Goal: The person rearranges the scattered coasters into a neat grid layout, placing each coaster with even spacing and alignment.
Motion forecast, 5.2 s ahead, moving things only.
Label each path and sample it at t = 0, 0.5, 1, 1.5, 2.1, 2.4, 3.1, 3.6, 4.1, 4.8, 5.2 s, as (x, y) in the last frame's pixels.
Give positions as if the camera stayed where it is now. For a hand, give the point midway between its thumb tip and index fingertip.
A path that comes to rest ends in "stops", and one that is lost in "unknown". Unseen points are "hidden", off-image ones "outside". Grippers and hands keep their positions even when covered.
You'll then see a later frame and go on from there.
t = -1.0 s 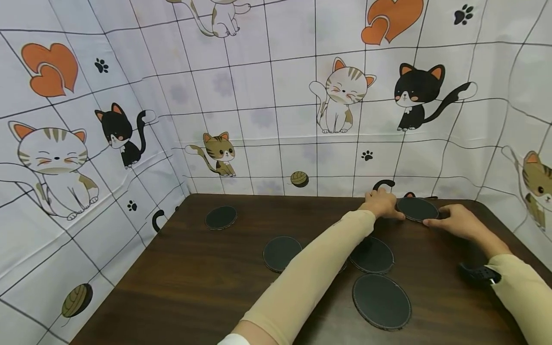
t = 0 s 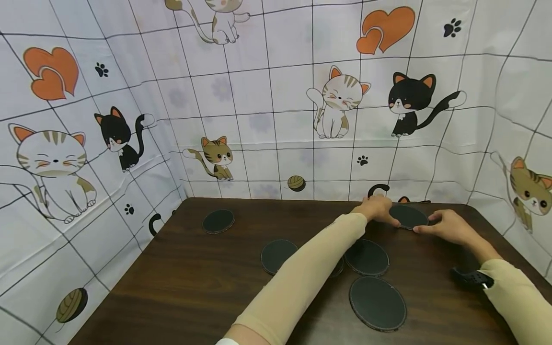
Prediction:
round black coaster: (409, 216) (400, 212) (385, 204) (359, 206) (329, 234) (324, 250) (315, 286) (313, 296) (315, 300) (319, 303) (320, 303)
left hand: (398, 220) (387, 220) (371, 211) (343, 216) (312, 246) (306, 260) (299, 303) (294, 314) stops
right hand: (424, 223) (418, 220) (402, 210) (378, 214) (347, 239) (342, 256) (332, 289) (332, 304) (335, 308) (339, 312) (340, 312)

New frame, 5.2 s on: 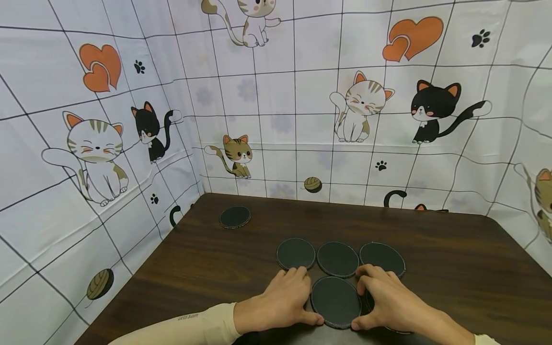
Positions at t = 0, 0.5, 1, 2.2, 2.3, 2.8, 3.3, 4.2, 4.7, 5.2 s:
left hand: (316, 310) (316, 309) (308, 280) (239, 223) (237, 225) (234, 222) (232, 220) (241, 226) stops
right hand: (358, 310) (358, 306) (344, 268) (283, 225) (278, 225) (267, 230) (262, 227) (258, 223) stops

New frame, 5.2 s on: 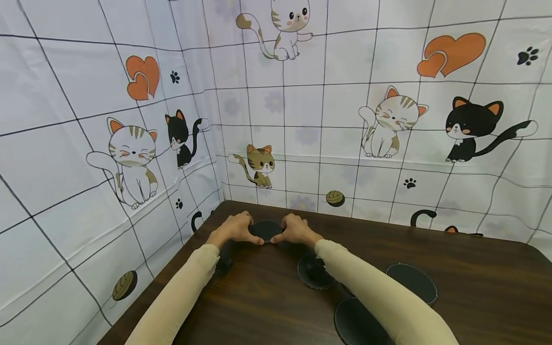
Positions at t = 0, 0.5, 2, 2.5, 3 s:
round black coaster: (266, 230) (277, 223) (316, 309) (308, 324) (305, 323)
left hand: (260, 233) (270, 224) (305, 313) (297, 322) (295, 324)
right hand: (278, 233) (291, 226) (338, 316) (327, 332) (324, 332)

